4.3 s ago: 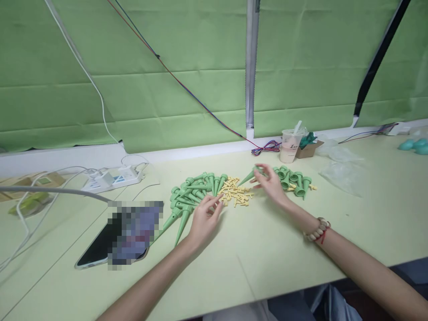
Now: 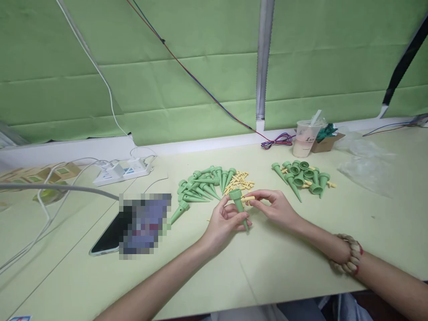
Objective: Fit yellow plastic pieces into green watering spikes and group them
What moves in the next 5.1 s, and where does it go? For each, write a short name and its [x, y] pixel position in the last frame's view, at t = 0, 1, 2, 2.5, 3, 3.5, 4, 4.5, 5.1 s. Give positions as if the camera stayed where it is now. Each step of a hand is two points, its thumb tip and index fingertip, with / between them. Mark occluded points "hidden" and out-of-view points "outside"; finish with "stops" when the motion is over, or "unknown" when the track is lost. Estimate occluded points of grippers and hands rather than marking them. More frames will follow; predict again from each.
green watering spike: [239, 206] [236, 200] [242, 200] [243, 203] [242, 202] [239, 196] [243, 202] [249, 202] [244, 202]
yellow plastic valve body: [248, 200] [246, 199] [253, 201] [253, 201] [253, 200] [250, 197] [252, 203] [260, 208] [251, 200]
left hand: [249, 212]/[241, 198] [245, 203]/[241, 211] [243, 209]/[241, 216] [247, 207]/[249, 216] [247, 209]/[249, 215] [242, 205]/[244, 211] [247, 215]/[248, 220] [248, 216]/[252, 219] [247, 211]/[253, 213]
right hand: [249, 200]/[244, 198] [250, 201]/[245, 190] [250, 193]/[261, 211] [251, 205]/[249, 202] [255, 203]/[254, 210] [252, 196]/[253, 212] [254, 204]/[260, 214] [252, 197]/[266, 217] [252, 200]/[256, 212]

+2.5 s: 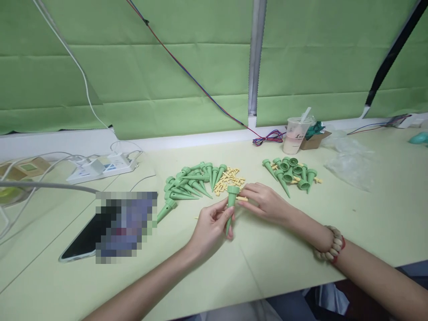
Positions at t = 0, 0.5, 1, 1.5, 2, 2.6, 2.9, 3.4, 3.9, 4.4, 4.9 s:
green watering spike: [231, 202] [231, 200] [228, 194] [232, 200] [238, 200] [233, 200] [232, 195] [233, 202] [238, 201] [234, 202] [222, 191]
yellow plastic valve body: [242, 199] [242, 198] [239, 195] [241, 201] [249, 206] [240, 198] [241, 198] [241, 198] [247, 201] [240, 199] [230, 188]
small yellow plastic pin: hidden hidden hidden hidden [200, 219] [200, 219] [200, 219] [200, 219] [200, 219] [200, 219] [209, 215]
left hand: [236, 205]/[237, 214] [236, 208]/[238, 213] [231, 204]/[233, 209] [236, 213]/[236, 218] [237, 214]/[241, 217] [236, 210]/[242, 211] [232, 208]/[236, 211] [237, 211]/[242, 210] [238, 214]/[242, 216] [239, 211]/[244, 209] [227, 200]/[228, 203]
right hand: [240, 203]/[239, 199] [244, 201]/[243, 208] [241, 194]/[242, 210] [243, 202]/[249, 212] [241, 195]/[255, 215] [241, 197]/[245, 209] [240, 192]/[249, 211] [241, 200]/[244, 205] [240, 196]/[253, 209] [240, 198]/[245, 210] [240, 194]/[236, 210]

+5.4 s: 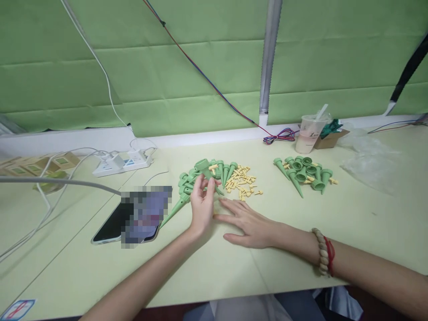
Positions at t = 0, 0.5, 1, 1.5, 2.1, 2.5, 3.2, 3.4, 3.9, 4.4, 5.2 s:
green watering spike: [205, 172] [219, 177] [224, 179] [222, 180] [231, 184] [234, 185] [232, 185] [232, 184] [235, 187] [236, 190] [229, 184]
yellow plastic valve body: [213, 168] [227, 174] [231, 178] [230, 180] [239, 183] [241, 187] [241, 187] [241, 187] [243, 188] [243, 188] [237, 184]
small yellow plastic pin: [230, 206] [238, 203] [244, 196] [251, 178] [247, 179] [244, 187] [249, 181] [249, 183] [246, 187] [247, 188] [251, 185]
left hand: [215, 179]/[214, 181] [224, 185]/[218, 178] [230, 188]/[225, 182] [232, 189]/[226, 192] [238, 194]/[232, 187] [238, 196]/[235, 186] [235, 194]/[233, 204] [234, 195]/[233, 203] [237, 197]/[239, 197] [241, 198]/[238, 204] [236, 192]/[237, 188]
right hand: [226, 240]/[214, 220] [238, 207]/[241, 209] [245, 198]/[246, 196] [250, 179]/[247, 175] [248, 182]/[243, 178] [241, 193]/[238, 189] [246, 185]/[241, 180] [244, 189]/[240, 184] [243, 193]/[243, 188] [244, 192]/[243, 186] [249, 186]/[246, 182]

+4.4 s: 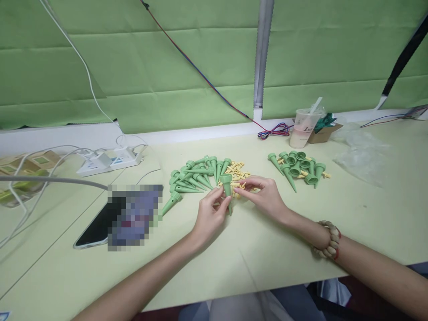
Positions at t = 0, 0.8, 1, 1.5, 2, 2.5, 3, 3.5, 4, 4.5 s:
green watering spike: [227, 188] [220, 182] [222, 182] [235, 189] [231, 186] [229, 184] stops
yellow plastic valve body: [235, 185] [228, 181] [230, 181] [246, 191] [242, 188] [240, 189] [237, 185] stops
left hand: [233, 196]/[230, 203] [228, 190]/[229, 186] [229, 192]/[229, 193] [230, 198]/[235, 198] [228, 196]/[232, 197] [227, 194]/[231, 193] [226, 193]/[230, 193] [227, 194]/[230, 183] stops
right hand: [235, 190]/[236, 184] [240, 184]/[238, 180] [238, 186]/[236, 181] [243, 177]/[249, 204] [241, 177]/[239, 198] [239, 179]/[237, 194] [239, 180]/[243, 195] [240, 180]/[240, 193] [239, 180]/[239, 193] [238, 180]/[236, 192]

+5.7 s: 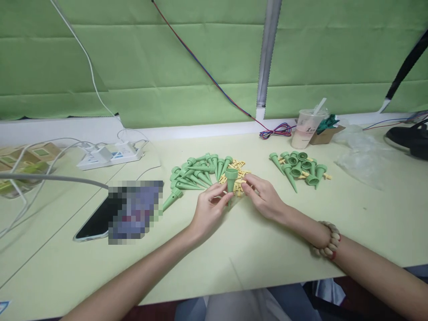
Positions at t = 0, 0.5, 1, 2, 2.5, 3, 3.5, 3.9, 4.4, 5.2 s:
green watering spike: [231, 181] [230, 181] [232, 183] [230, 183] [236, 185] [285, 147] [296, 154] hidden hidden hidden
green watering spike: [171, 199] [171, 199] [171, 199] [171, 199] [171, 199] [171, 199] [167, 202] [163, 209] [189, 209] [223, 202]
yellow plastic valve body: [240, 182] [239, 183] [240, 185] [238, 183] [240, 193] hidden hidden hidden hidden hidden
left hand: [233, 192]/[237, 189] [233, 193]/[236, 191] [232, 196]/[234, 194] [232, 195]/[234, 196] [233, 196]/[237, 187] [214, 193]/[202, 175] [195, 198]/[202, 180] [185, 194]/[193, 173] [205, 197]/[222, 175] [225, 183]/[226, 184]
right hand: [242, 183]/[245, 192] [241, 184]/[246, 195] [241, 180]/[246, 195] [239, 180]/[245, 195] [242, 183]/[236, 176] [284, 148]/[283, 140] [292, 152]/[291, 147] [263, 167]/[260, 157] [243, 193]/[238, 182] [244, 180]/[241, 179]

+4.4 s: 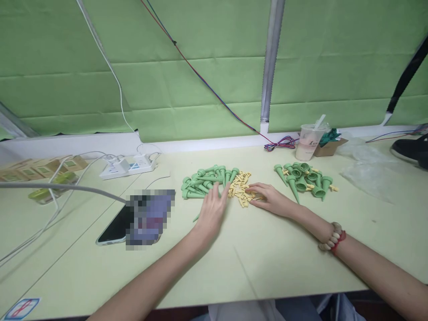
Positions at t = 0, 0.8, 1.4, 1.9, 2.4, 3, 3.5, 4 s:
green watering spike: [203, 214] [234, 208] [239, 201] [225, 199] [226, 200] [232, 200] [235, 199] [229, 195]
yellow plastic valve body: hidden hidden hidden [242, 203] [244, 202] [251, 192] [251, 188] [244, 199]
left hand: [215, 205]/[230, 184] [235, 192]/[235, 193] [246, 201]/[236, 190] [228, 193]/[214, 188] [230, 193]/[217, 187] [238, 195]/[227, 187] [243, 198]/[229, 184] [234, 192]/[218, 179]
right hand: [251, 202]/[246, 192] [251, 189]/[248, 188] [249, 191]/[249, 191] [245, 204]/[242, 188] [247, 202]/[247, 203] [252, 193]/[251, 181] [250, 189]/[249, 186] [245, 201]/[241, 199]

